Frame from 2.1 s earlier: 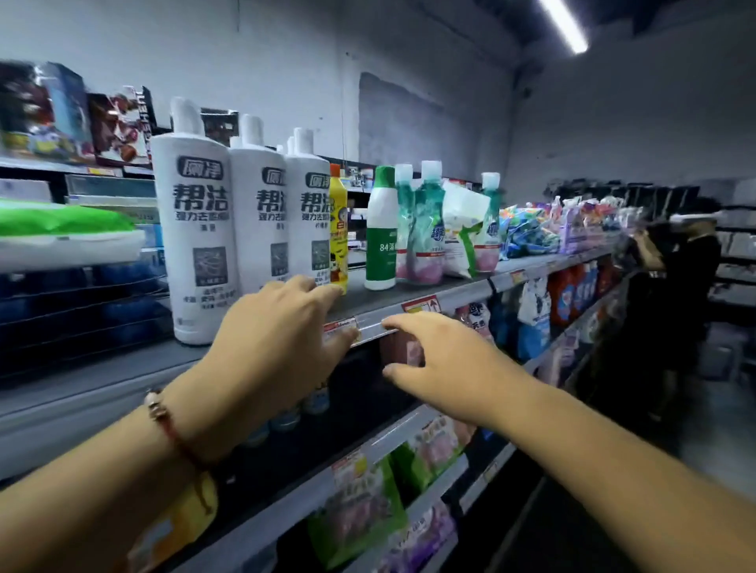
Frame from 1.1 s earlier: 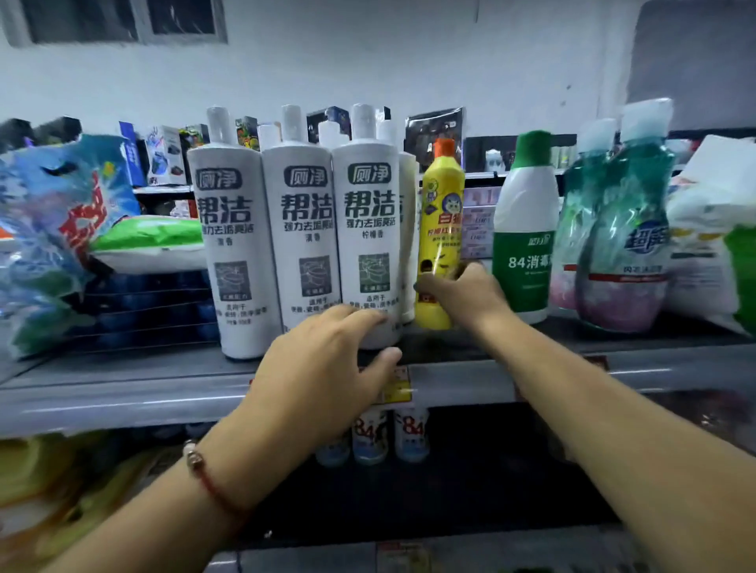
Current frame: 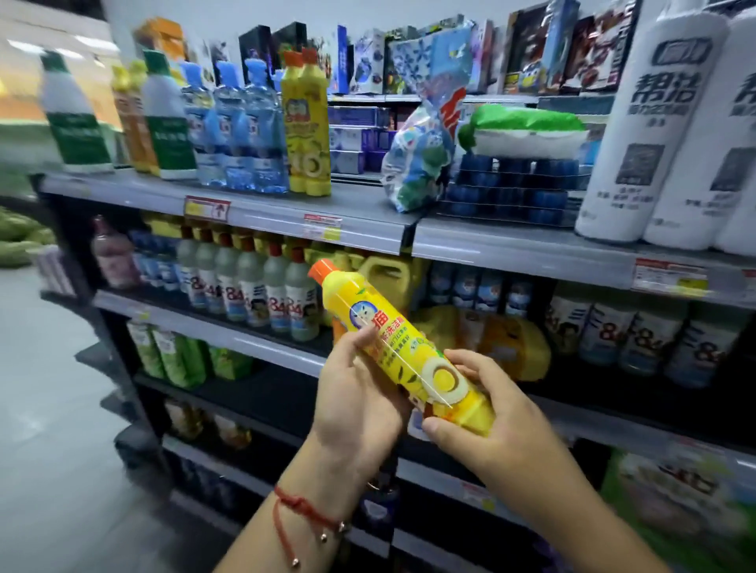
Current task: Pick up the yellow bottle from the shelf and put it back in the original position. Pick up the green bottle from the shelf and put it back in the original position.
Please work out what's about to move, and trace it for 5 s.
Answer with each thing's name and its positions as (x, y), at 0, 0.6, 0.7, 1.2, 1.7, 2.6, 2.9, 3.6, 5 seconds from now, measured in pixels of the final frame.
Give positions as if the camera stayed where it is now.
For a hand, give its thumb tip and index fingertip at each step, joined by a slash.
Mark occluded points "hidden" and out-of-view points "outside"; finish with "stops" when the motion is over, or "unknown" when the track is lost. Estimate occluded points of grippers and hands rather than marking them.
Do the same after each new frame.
yellow dish soap bottle with orange cap: (404, 348) (324, 286) (304, 270) (289, 120) (340, 129) (371, 125) stops
white and green 84 disinfectant bottle: (167, 116) (167, 116) (167, 116) (167, 116) (167, 116) (167, 116) (167, 116) (188, 127) (165, 217)
left hand: (381, 321)/(413, 323) (321, 336)/(306, 257) (301, 308)/(287, 236) (289, 137)/(275, 92) (334, 142)/(323, 78) (227, 153)/(233, 132) (158, 150)/(163, 121) (145, 143)/(135, 103) (82, 191)/(141, 203)
right hand: (421, 425)/(437, 361) (261, 402)/(256, 389) (249, 376)/(249, 337) (271, 194)/(294, 165) (310, 178)/(331, 162) (262, 163)/(270, 107) (167, 153)/(172, 107) (136, 75)/(173, 38) (100, 210)/(113, 207)

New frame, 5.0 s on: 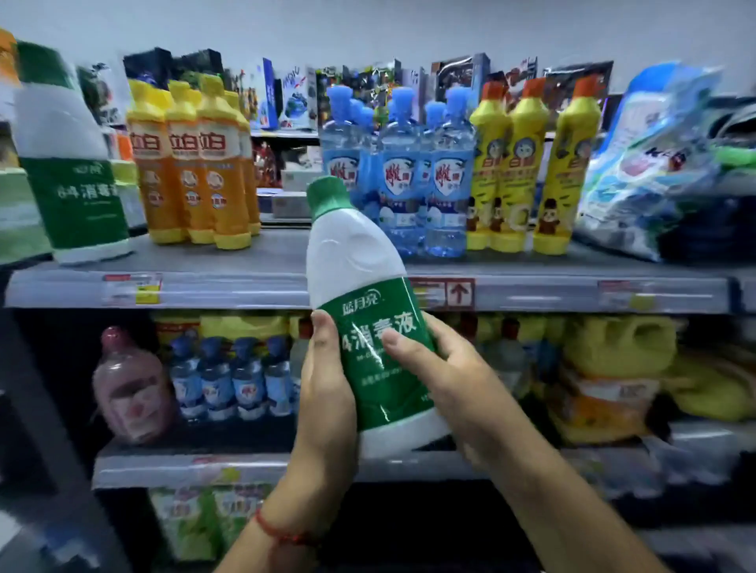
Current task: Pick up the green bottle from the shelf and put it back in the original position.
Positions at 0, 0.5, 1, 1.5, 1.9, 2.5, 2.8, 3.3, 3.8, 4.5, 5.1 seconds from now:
white and green 84 disinfectant bottle: (369, 319) outside outside outside outside outside outside outside outside outside hidden
left hand: (323, 309)/(372, 308) outside outside outside outside outside outside outside outside outside outside
right hand: (381, 339)/(373, 325) outside outside outside outside outside outside outside outside outside outside

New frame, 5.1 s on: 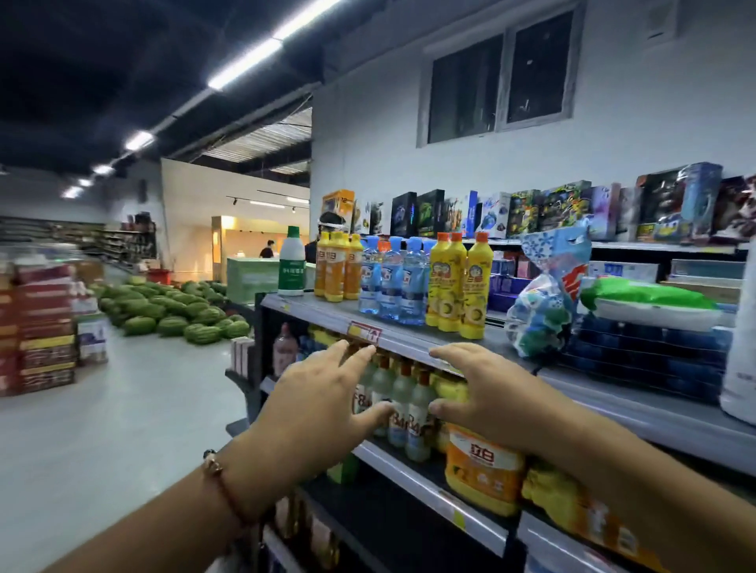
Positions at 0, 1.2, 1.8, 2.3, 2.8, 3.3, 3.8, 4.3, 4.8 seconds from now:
white and green 84 disinfectant bottle: (292, 261) (292, 261) (292, 261) (290, 262) (270, 267) (283, 349) (283, 477) outside outside
left hand: (396, 396)/(376, 329) (259, 314)/(255, 295) (262, 283)/(262, 267) (284, 275)/(287, 268) (257, 270)/(270, 271) (284, 339)/(300, 355) (309, 462)/(300, 506) outside outside
right hand: (424, 399)/(423, 337) (273, 312)/(277, 289) (276, 275)/(291, 266) (280, 265)/(290, 266) (266, 260)/(276, 264) (284, 339)/(290, 341) (288, 472)/(299, 463) outside outside

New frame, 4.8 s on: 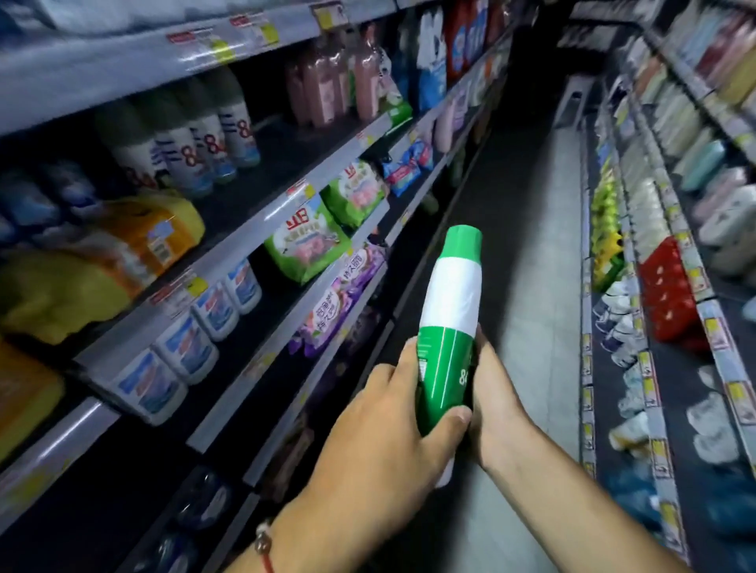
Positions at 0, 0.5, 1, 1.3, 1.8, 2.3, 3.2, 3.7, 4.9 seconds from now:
white and green 84 disinfectant bottle: (448, 348) (462, 234) (448, 107) (396, 23) outside outside stops
left hand: (476, 404)/(433, 322) (474, 255)/(467, 222) (459, 138)/(444, 122) (413, 65)/(381, 28) outside outside outside outside outside
right hand: (466, 316)/(431, 355) (484, 215)/(438, 238) (454, 117)/(442, 111) (403, 37)/(391, 25) outside outside outside outside outside

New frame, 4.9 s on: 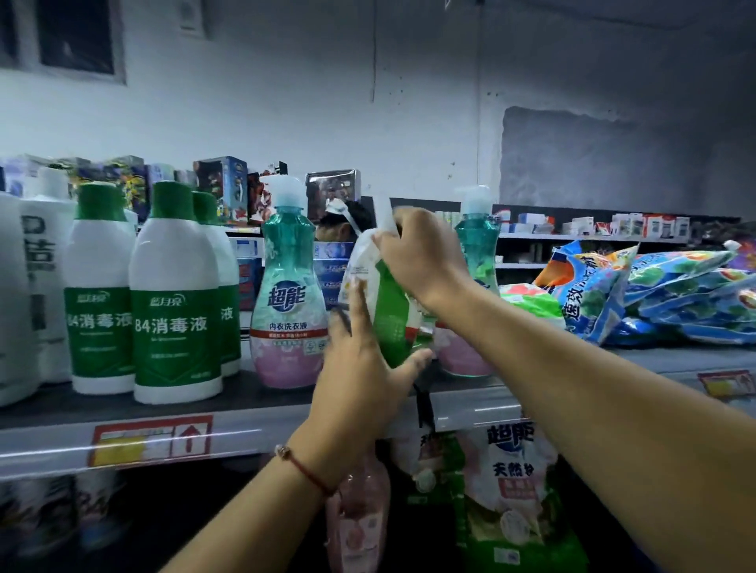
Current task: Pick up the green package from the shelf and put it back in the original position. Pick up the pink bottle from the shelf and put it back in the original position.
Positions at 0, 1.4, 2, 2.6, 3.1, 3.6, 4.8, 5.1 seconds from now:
green and white soap powder bag with roses: (387, 289) outside outside outside (664, 315) (550, 318) stops
teal and pink pump bottle: (475, 272) (475, 272) (475, 272) (475, 272) (475, 272) (475, 272) (469, 282) (515, 258)
left hand: (432, 351)/(355, 274) outside outside outside (727, 383)/(632, 278) (587, 328)/(531, 272) (493, 338)/(460, 299) (508, 324)/(466, 308)
right hand: (382, 232)/(394, 251) outside outside outside (711, 352)/(687, 330) (571, 316)/(564, 317) (466, 301)/(466, 292) (526, 284)/(494, 274)

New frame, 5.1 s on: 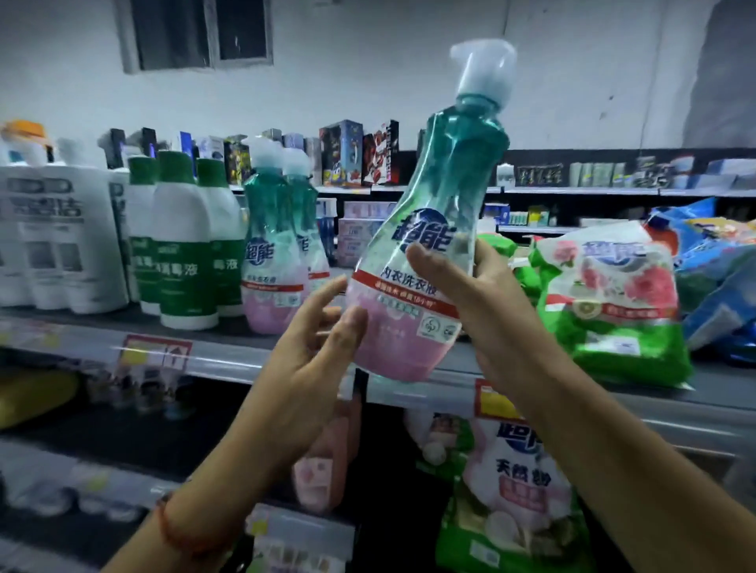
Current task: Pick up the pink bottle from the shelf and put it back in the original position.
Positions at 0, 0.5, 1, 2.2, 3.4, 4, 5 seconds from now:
teal and pink pump bottle: (429, 222) (268, 535) (247, 556) (168, 372) (336, 246) (290, 234) hidden
left hand: (363, 300)/(364, 278) (228, 528)/(304, 529) outside/(250, 560) (232, 493)/(193, 320) (347, 292)/(313, 229) (163, 332)/(150, 265) outside
right hand: (406, 255)/(422, 241) (268, 494)/(287, 493) (307, 501)/(267, 518) (183, 395)/(248, 343) (321, 253)/(352, 239) (165, 321)/(172, 250) outside

